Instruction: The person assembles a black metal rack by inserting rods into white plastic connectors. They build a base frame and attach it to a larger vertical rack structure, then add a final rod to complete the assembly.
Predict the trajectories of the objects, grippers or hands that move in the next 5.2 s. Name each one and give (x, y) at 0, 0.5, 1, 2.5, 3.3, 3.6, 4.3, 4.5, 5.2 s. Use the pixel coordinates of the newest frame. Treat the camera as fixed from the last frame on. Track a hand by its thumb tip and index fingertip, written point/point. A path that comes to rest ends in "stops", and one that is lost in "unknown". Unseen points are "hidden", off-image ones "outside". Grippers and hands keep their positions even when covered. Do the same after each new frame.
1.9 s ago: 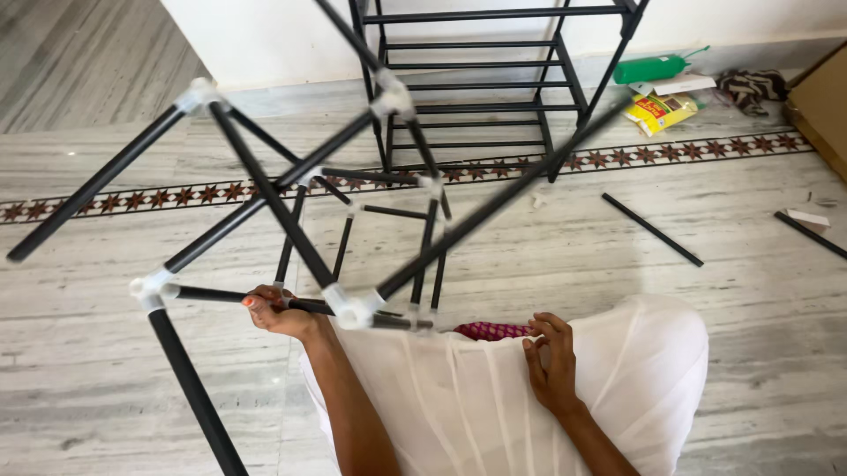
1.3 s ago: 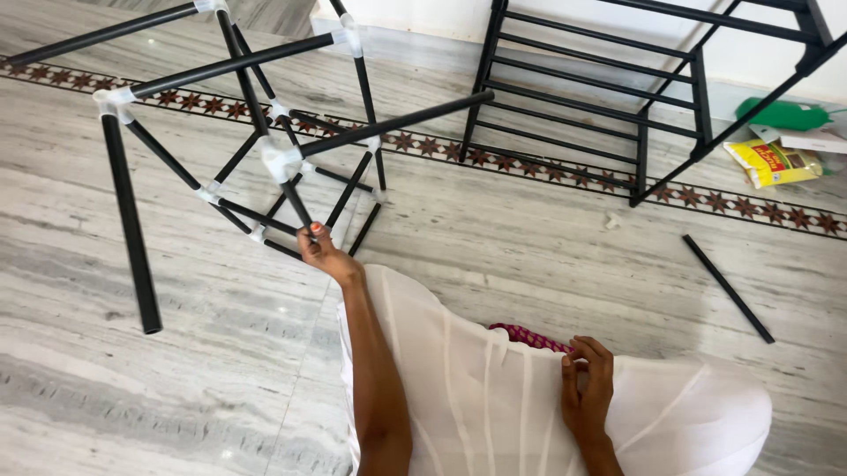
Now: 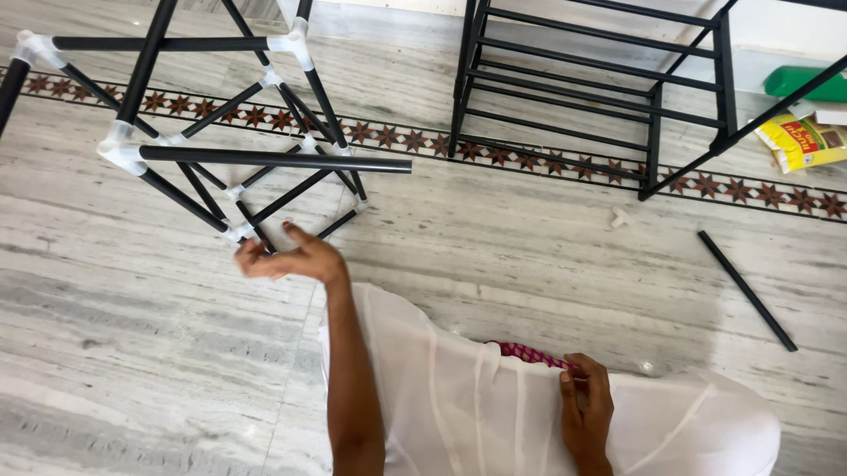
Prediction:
black rod frame with white connectors: (225, 132) (262, 77) (291, 69) (312, 71) (312, 27) stops
black metal shelf rack: (596, 86) (596, 86) (596, 86) (596, 86) (598, 88) (618, 86) (539, 109) (527, 105) (617, 120)
left hand: (283, 223)/(250, 242) (287, 160)/(281, 151) (270, 115)/(280, 109) (377, 81)/(346, 64) (468, 99)/(459, 134) (484, 170)/(479, 196) (454, 257)/(446, 277) (454, 265)/(433, 249) (452, 225)/(456, 229)
right hand: (565, 373)/(567, 359) (560, 371)/(561, 358) (559, 365)/(557, 354) (556, 363)/(553, 356) (554, 375)/(553, 368) (561, 387)/(560, 381) (693, 231)/(730, 209) (678, 228)/(684, 223) (714, 259)/(688, 273)

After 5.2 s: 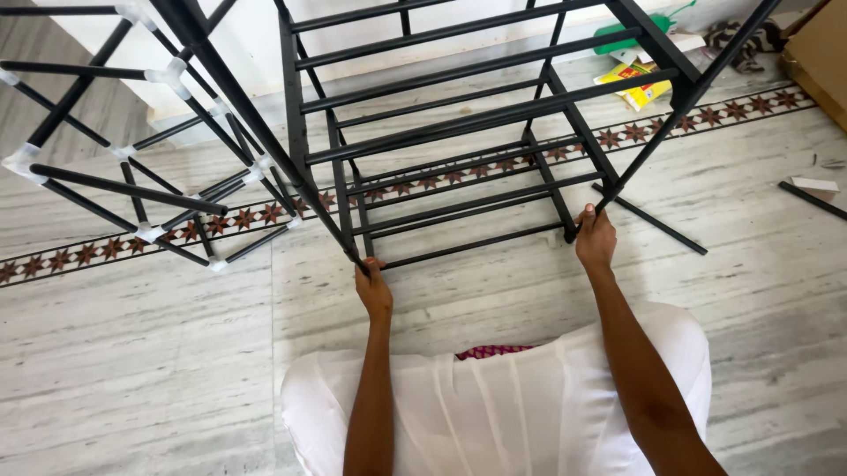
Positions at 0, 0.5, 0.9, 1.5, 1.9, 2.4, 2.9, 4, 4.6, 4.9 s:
black metal shelf rack: (463, 119) (448, 94) (462, 95) (455, 97) (446, 100) (441, 101) (440, 104) (479, 126) (485, 133) (480, 134)
branched rod section with two white connectors: hidden hidden hidden hidden outside (775, 88) (698, 181) stops
left hand: (368, 256)/(375, 259) (370, 253)/(375, 259) (380, 257)/(379, 259) (377, 264)/(378, 262) (381, 262)/(381, 262) (378, 263)/(379, 261) (370, 262)/(369, 257) (367, 266)/(373, 271) (352, 276)/(362, 272) (342, 272)/(353, 272)
right hand: (587, 200)/(577, 220) (738, 0)/outside unknown

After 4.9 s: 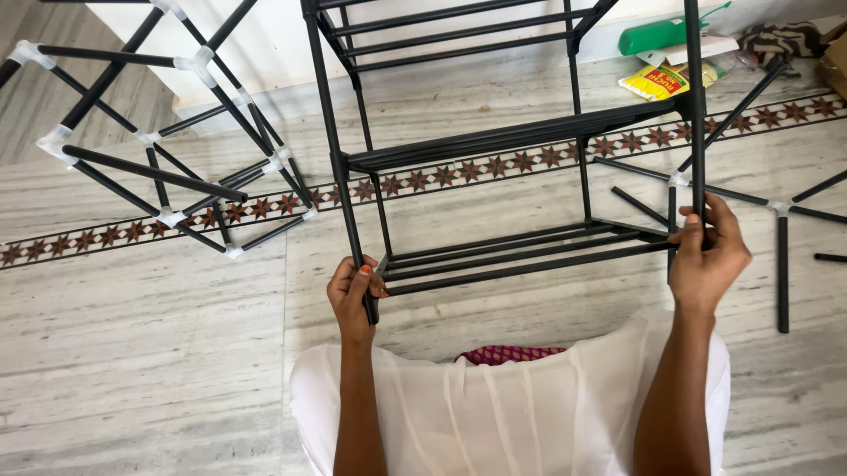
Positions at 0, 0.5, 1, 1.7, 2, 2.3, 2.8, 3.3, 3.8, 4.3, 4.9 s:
black metal shelf rack: (510, 132) (485, 160) (482, 152) (477, 166) (472, 171) (468, 168) (465, 173) (474, 145) (500, 143) (493, 137) (483, 147)
short black rod: (697, 169) (697, 169) (697, 169) (697, 169) (697, 169) (697, 169) (697, 169) (697, 169) (697, 169) (745, 146) (699, 144)
left hand: (364, 263)/(374, 263) (341, 251)/(362, 245) (314, 279)/(311, 248) (317, 272)/(320, 231) (358, 256)/(360, 235) (353, 253)/(363, 253) (352, 257)/(361, 256) (336, 276)/(292, 280) (703, 132)/(685, 78) (660, 110)/(629, 91) (629, 89)/(623, 86)
right hand: (700, 215)/(704, 196) (697, 196)/(691, 188) (691, 202)/(681, 201) (431, 268)/(424, 245) (374, 255)/(356, 235) (378, 255)/(361, 237) (411, 262)/(371, 241) (751, 203)/(752, 180) (730, 213)/(667, 204) (692, 194)/(667, 210) (702, 240)/(684, 249)

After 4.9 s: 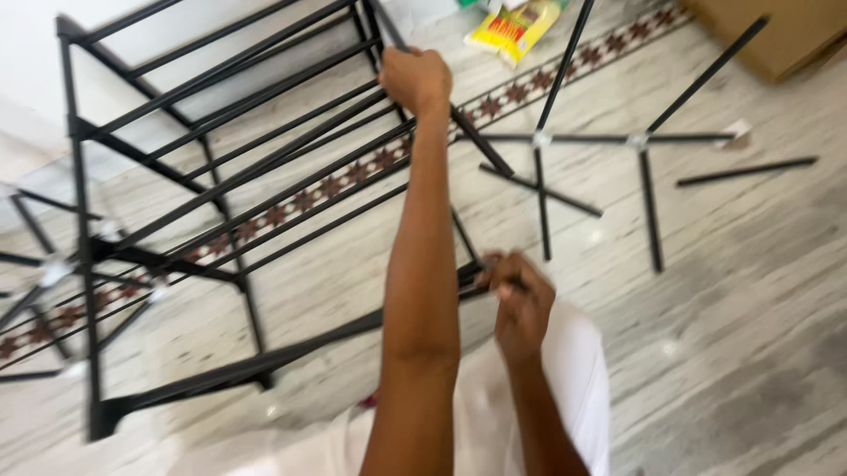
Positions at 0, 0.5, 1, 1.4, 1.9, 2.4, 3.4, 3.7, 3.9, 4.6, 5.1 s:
black metal shelf rack: (271, 185) (271, 166) (318, 179) (295, 193) (311, 186) (313, 187) (326, 168) (321, 163) (323, 166) (342, 175) (346, 173)
short black rod: (476, 139) (477, 137) (455, 131) stops
left hand: (427, 63)/(421, 60) (445, 53)/(402, 40) (293, 175)/(275, 142) (143, 229)/(80, 207) (130, 199)/(129, 213) (122, 202)/(123, 208) (171, 198)/(173, 189) (156, 187)/(164, 189) (156, 186)/(166, 191) (246, 347)/(245, 336) (315, 341)/(305, 343)
right hand: (502, 249)/(494, 257) (535, 224)/(506, 198) (518, 284)/(514, 251) (182, 422)/(170, 375) (127, 365)/(156, 361) (132, 369)/(164, 366) (177, 368)/(189, 364) (177, 366)/(192, 360) (168, 372)/(182, 364) (374, 300)/(353, 317) (370, 297)/(365, 300)

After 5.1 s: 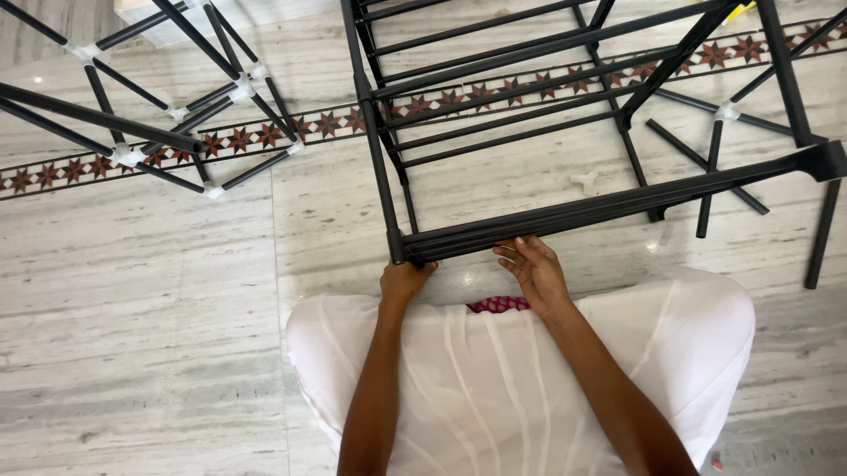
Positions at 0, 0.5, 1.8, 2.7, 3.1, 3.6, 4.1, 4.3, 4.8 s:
black metal shelf rack: (543, 106) (572, 101) (573, 101) (537, 96) (537, 96) (496, 104) (464, 114) (467, 114) (457, 107)
short black rod: (786, 73) (786, 73) (786, 73) (786, 73) (786, 73) (786, 73) (786, 73) (541, 181) (653, 156)
left hand: (435, 264)/(421, 263) (435, 272)/(431, 236) (419, 187)/(433, 189) (354, 209)/(349, 198) (418, 240)/(415, 230) (340, 225)/(360, 222) (543, 265)/(549, 252) (537, 271)/(537, 255) (526, 272)/(528, 255)
right hand: (520, 237)/(512, 238) (528, 235)/(522, 253) (460, 249)/(449, 253) (479, 263)/(476, 249) (798, 177)/outside (806, 215)/(723, 211) (528, 216)/(523, 196) (527, 219)/(513, 211) (573, 204)/(569, 163)

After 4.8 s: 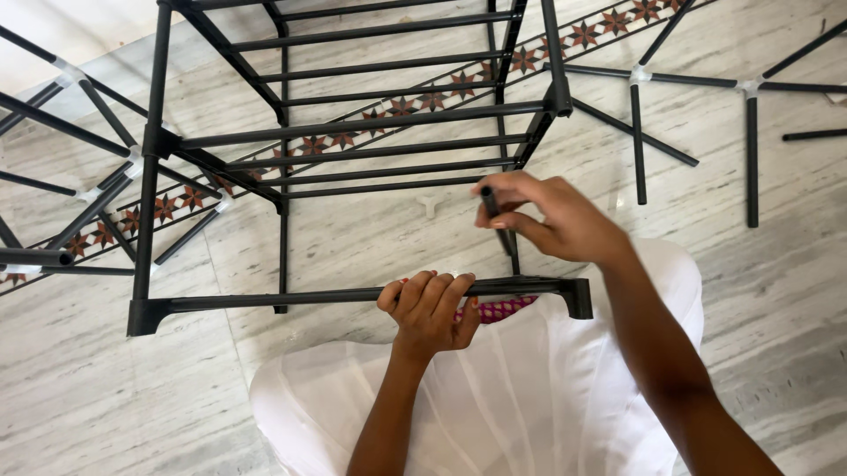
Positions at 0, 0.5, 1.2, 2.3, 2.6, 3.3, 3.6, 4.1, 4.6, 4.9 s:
black metal shelf rack: (364, 145) (363, 125) (376, 131) (379, 135) (382, 126) (379, 147) (358, 155) (366, 158) (385, 174) (386, 167)
short black rod: (499, 222) (653, 142) (598, 113) (563, 173) (562, 183) (561, 199) stops
left hand: (468, 295)/(466, 278) (562, 339)/(520, 273) (583, 333)/(533, 257) (584, 319)/(533, 245) (587, 313)/(530, 237) (628, 295)/(555, 227) (638, 265)/(618, 236) (626, 274)/(619, 251) (333, 331)/(300, 328) (275, 305)/(256, 309)
right hand: (494, 223)/(480, 185) (652, 105)/(666, 59) (574, 129)/(573, 88) (559, 131)/(593, 107) (563, 124)/(586, 111) (535, 6)/(537, 29) (516, 15)/(518, 22) (519, 31)/(519, 30) (555, 270)/(539, 254) (529, 305)/(527, 280)

